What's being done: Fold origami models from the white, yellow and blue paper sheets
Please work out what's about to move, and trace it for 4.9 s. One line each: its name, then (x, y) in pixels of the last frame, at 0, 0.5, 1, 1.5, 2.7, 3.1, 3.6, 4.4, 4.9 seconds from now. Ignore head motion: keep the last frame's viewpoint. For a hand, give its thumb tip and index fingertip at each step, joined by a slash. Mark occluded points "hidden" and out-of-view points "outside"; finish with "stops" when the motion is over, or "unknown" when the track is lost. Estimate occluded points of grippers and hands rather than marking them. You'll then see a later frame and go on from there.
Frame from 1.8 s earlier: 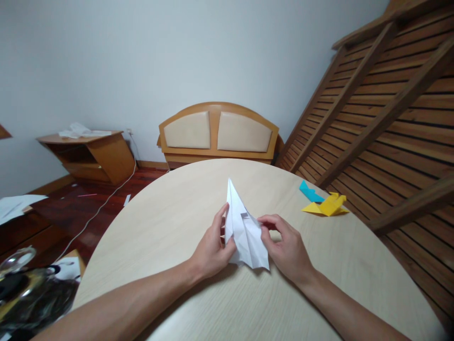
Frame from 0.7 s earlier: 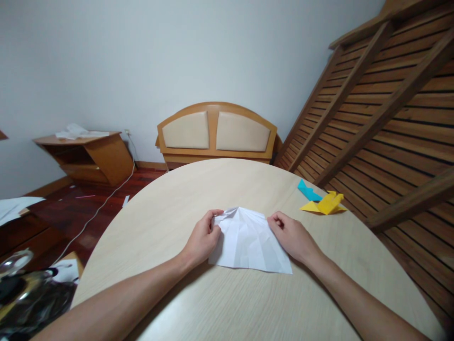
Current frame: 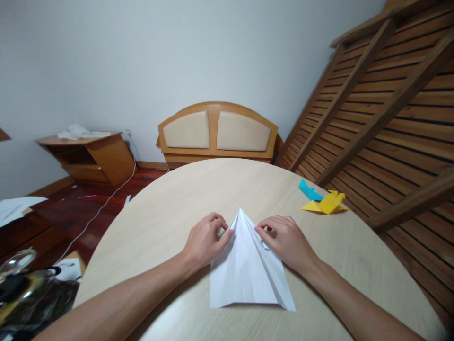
white paper sheet: (247, 262) (244, 263) (255, 266) (245, 270) (248, 271) (244, 268) (245, 248) (246, 246) (243, 250)
left hand: (231, 231)/(228, 231) (222, 224)/(223, 227) (218, 212)/(217, 218) (210, 209)/(213, 208) (243, 263)/(245, 229) (241, 257)/(242, 223) (237, 240)/(241, 213) (242, 239)/(238, 213) (242, 240)/(240, 212)
right hand: (257, 228)/(257, 233) (260, 225)/(259, 230) (273, 215)/(269, 216) (267, 219)/(261, 221) (252, 241)/(244, 226) (243, 244)/(240, 224) (252, 222)/(248, 209) (246, 222)/(250, 206) (241, 224)/(237, 208)

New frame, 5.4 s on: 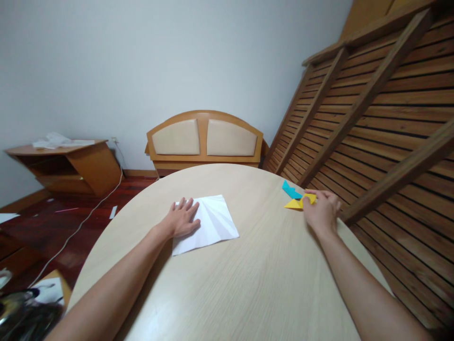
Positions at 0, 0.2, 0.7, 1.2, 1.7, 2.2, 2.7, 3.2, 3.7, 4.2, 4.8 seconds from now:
white paper sheet: (205, 223) (190, 209) (182, 210) stops
yellow origami paper: (302, 202) (303, 200) (238, 223) (241, 222) (242, 224) (245, 236) (238, 221) (234, 223) (236, 222) (237, 224) (236, 218)
left hand: (199, 221)/(199, 204) (181, 206)/(183, 193) (239, 228)/(235, 213) (241, 226)/(246, 223) (240, 229)/(247, 225) (242, 236)/(244, 232) (236, 221)/(236, 222) (238, 220)/(235, 215) (234, 214)/(232, 214) (237, 218)/(233, 221) (241, 224)/(237, 219)
right hand: (304, 198)/(303, 194) (310, 202)/(307, 197) (245, 213)/(252, 198) (249, 217)/(242, 205) (254, 212)/(250, 210) (252, 211)/(252, 213) (233, 229)/(232, 214) (235, 229)/(235, 210) (246, 218)/(242, 216) (247, 216)/(244, 216) (243, 222)/(238, 224)

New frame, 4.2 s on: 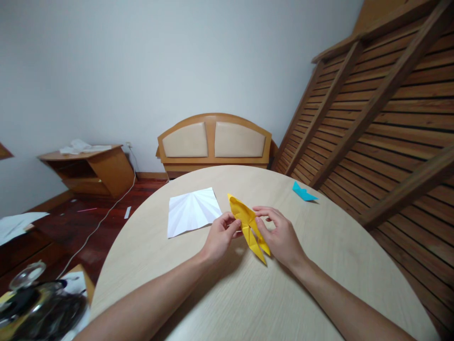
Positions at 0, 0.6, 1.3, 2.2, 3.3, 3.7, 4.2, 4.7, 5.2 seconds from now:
yellow origami paper: (247, 224) (245, 219) (246, 223) (258, 221) (241, 220) (248, 225) (248, 222) (252, 221) (248, 226)
left hand: (246, 219)/(243, 222) (251, 225)/(247, 220) (241, 215)/(241, 219) (245, 220)/(240, 214) (241, 224)/(241, 217) (245, 222)/(238, 215) (245, 222)/(248, 223) (244, 221)/(246, 212) (260, 246)/(237, 205)
right hand: (256, 218)/(253, 217) (252, 223)/(248, 225) (250, 220)/(251, 227) (261, 208)/(261, 207) (253, 227)/(240, 215) (259, 221)/(248, 218) (259, 220)/(254, 218) (268, 216)/(261, 212) (261, 220)/(258, 217)

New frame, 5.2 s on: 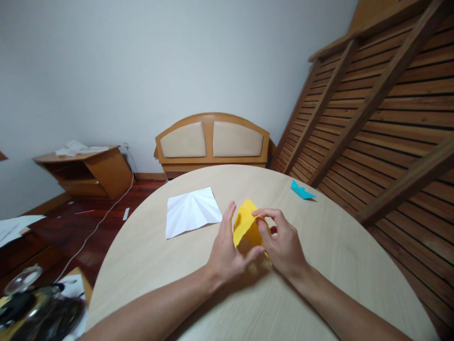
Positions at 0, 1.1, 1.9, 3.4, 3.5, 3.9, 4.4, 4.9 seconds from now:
yellow origami paper: (247, 225) (247, 220) (245, 208) (195, 200) (194, 206) stops
blue origami paper: (302, 191) (302, 191) (302, 191) (302, 191) (302, 191) (297, 189) (301, 183) (293, 184)
left hand: (259, 246)/(235, 205) (228, 214)/(232, 211) (230, 207)/(231, 207) (177, 203)/(174, 196) (176, 205)/(174, 198) (182, 198)/(177, 192) (241, 234)/(245, 225) (242, 237)/(247, 231)
right hand: (260, 219)/(256, 216) (263, 212)/(261, 210) (268, 206)/(262, 205) (302, 202)/(300, 194) (302, 203)/(301, 195) (302, 201)/(301, 195) (305, 197)/(302, 191) (298, 187)/(288, 178)

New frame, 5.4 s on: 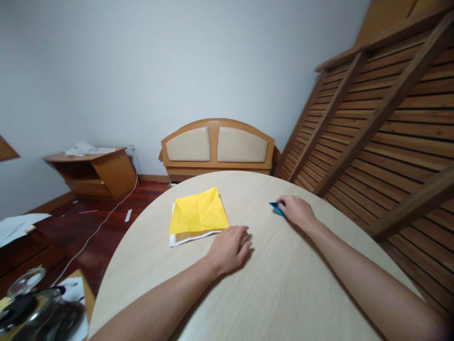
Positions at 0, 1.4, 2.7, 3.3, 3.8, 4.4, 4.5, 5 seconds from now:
blue origami paper: (278, 207) (251, 239) (251, 231) (248, 234) (252, 235) (246, 230) (248, 229) (250, 226)
left hand: (250, 244)/(250, 231) (246, 243)/(246, 217) (243, 230)/(243, 231) (248, 240)/(243, 229) (241, 241)/(239, 222) (245, 231)/(238, 229) (247, 230)/(240, 230) (246, 227)/(242, 233)
right hand: (281, 204)/(277, 204) (258, 237)/(248, 230) (261, 223)/(260, 224) (255, 231)/(252, 231) (263, 221)/(261, 220) (252, 243)/(244, 237) (251, 242)/(243, 235) (253, 242)/(245, 238)

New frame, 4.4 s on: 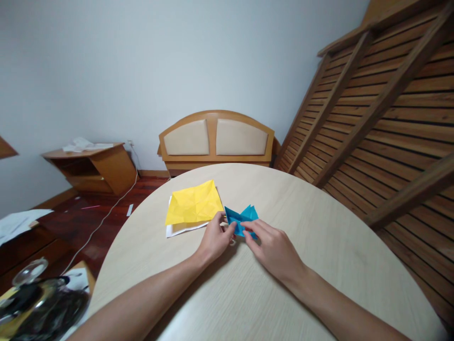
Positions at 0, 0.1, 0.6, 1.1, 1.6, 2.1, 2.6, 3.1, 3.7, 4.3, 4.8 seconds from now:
blue origami paper: (241, 220) (243, 219) (245, 216) (245, 218) (243, 216) (242, 222) (249, 221) (250, 217) (251, 218) (243, 218) (244, 214)
left hand: (240, 220)/(233, 219) (242, 219)/(235, 220) (240, 217)/(238, 223) (244, 221)/(244, 222) (234, 212)/(235, 212) (242, 225)/(228, 201) (247, 231)/(241, 207) (248, 235)/(236, 203) (246, 233)/(241, 217) (235, 216)/(228, 221) (226, 207)/(219, 213)
right hand: (246, 232)/(239, 227) (245, 231)/(238, 225) (248, 231)/(240, 228) (250, 226)/(245, 228) (253, 223)/(249, 221) (244, 234)/(239, 235) (244, 230)/(244, 211) (241, 244)/(233, 220) (248, 228)/(241, 226) (254, 224)/(255, 229) (257, 224)/(255, 224)

